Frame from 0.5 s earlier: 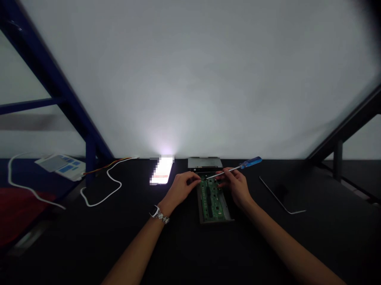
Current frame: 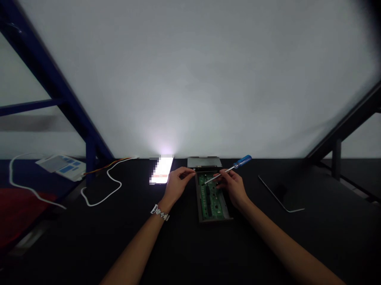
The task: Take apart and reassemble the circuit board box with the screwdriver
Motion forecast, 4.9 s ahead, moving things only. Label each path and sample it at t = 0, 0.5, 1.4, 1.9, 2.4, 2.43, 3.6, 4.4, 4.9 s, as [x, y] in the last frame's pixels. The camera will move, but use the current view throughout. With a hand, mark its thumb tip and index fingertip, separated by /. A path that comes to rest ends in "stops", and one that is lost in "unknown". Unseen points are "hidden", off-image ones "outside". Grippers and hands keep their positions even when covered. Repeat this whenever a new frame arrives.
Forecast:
blue-handled screwdriver: [230, 169] [228, 170] [227, 170] [231, 168] [242, 154] [241, 155] [210, 151] stops
open metal box with green circuit board: [213, 197] [213, 197] [213, 197] [213, 197] [212, 198] [213, 197] [209, 206] stops
left hand: [194, 173]/[195, 173] [190, 174]/[193, 174] [189, 175]/[192, 175] [195, 170]/[197, 170] [216, 169]/[218, 170] [215, 170]/[218, 171] [207, 171]/[209, 170] [207, 172]/[207, 173] [207, 169]/[208, 167]
right hand: [221, 170]/[221, 172] [220, 172]/[220, 174] [219, 172]/[220, 174] [222, 170]/[222, 172] [230, 163]/[234, 161] [230, 163]/[233, 160] [207, 160]/[203, 154] [207, 152]/[210, 156] [207, 158]/[209, 157]

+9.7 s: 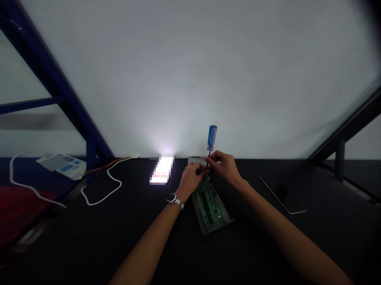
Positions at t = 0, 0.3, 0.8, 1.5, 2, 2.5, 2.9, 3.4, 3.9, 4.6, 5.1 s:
blue-handled screwdriver: [210, 150] [211, 151] [213, 149] [231, 166] [232, 169] [226, 173] [222, 172] [221, 173] [220, 173] [231, 167] [246, 161]
left hand: [207, 171]/[207, 171] [207, 171]/[210, 168] [203, 172]/[205, 169] [202, 188]/[201, 183] [197, 179]/[200, 179] [197, 178]/[197, 176] [197, 176]/[198, 175] [188, 169]/[190, 169] [187, 174]/[190, 174] [206, 211]/[208, 196] [219, 207]/[209, 204]
right hand: [207, 159]/[209, 161] [209, 159]/[205, 159] [209, 160]/[208, 163] [223, 169]/[223, 169] [225, 169]/[226, 172] [220, 173]/[222, 176] [215, 172]/[217, 175] [215, 173]/[217, 175] [214, 174]/[216, 175] [223, 169]/[226, 169] [236, 163]/[239, 163]

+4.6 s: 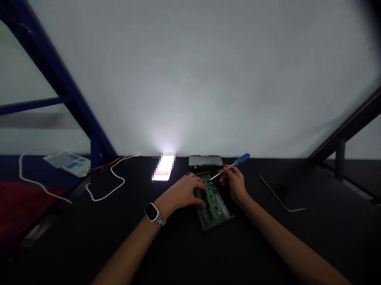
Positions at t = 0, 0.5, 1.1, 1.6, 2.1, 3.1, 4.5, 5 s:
blue-handled screwdriver: [231, 165] [245, 160] [242, 160] [225, 149] [209, 149] stops
left hand: [206, 207]/[208, 193] [219, 204]/[209, 201] [209, 180]/[206, 182] [205, 172]/[212, 171] [205, 168]/[208, 166] [207, 169]/[207, 168] [200, 172]/[205, 172] [200, 172]/[204, 173]
right hand: [223, 167]/[226, 167] [236, 161]/[238, 161] [231, 164]/[235, 162] [214, 161]/[217, 149] [205, 158]/[203, 149] [209, 151]/[212, 148] [209, 150]/[210, 152] [207, 151]/[208, 152]

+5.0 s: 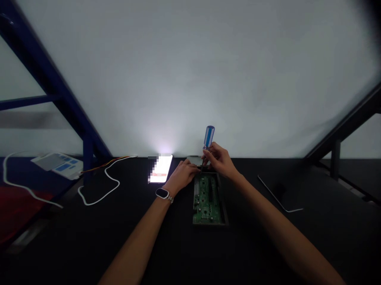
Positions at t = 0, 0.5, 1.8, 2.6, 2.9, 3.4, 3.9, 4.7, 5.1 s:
left hand: [198, 173]/[202, 174] [202, 169]/[204, 167] [204, 170]/[201, 171] [204, 171]/[202, 172] [203, 171]/[204, 170] [203, 170]/[202, 170] [204, 169]/[204, 170] [203, 170]/[202, 169] [204, 171]/[204, 167]
right hand: [205, 152]/[206, 153] [201, 158]/[204, 152] [201, 157]/[204, 162] [201, 156]/[205, 160] [201, 157]/[202, 163] [201, 157]/[206, 162] [200, 158]/[199, 154] [201, 159]/[203, 161] [203, 158]/[201, 158]

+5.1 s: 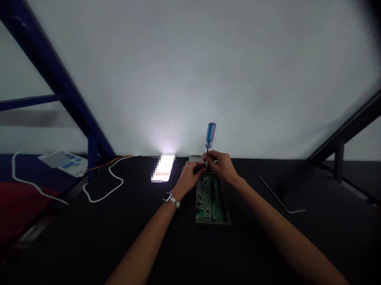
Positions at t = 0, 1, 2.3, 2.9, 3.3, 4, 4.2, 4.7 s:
blue-handled screwdriver: [208, 147] [212, 148] [234, 167] [235, 169] stops
left hand: [206, 170]/[206, 166] [203, 171]/[204, 168] [201, 185]/[201, 185] [198, 180]/[199, 179] [199, 176]/[200, 178] [189, 174]/[191, 173] [191, 176]/[192, 172] [191, 174]/[195, 175]
right hand: [205, 158]/[203, 158] [205, 161]/[205, 165] [221, 172]/[223, 173] [223, 169]/[225, 172] stops

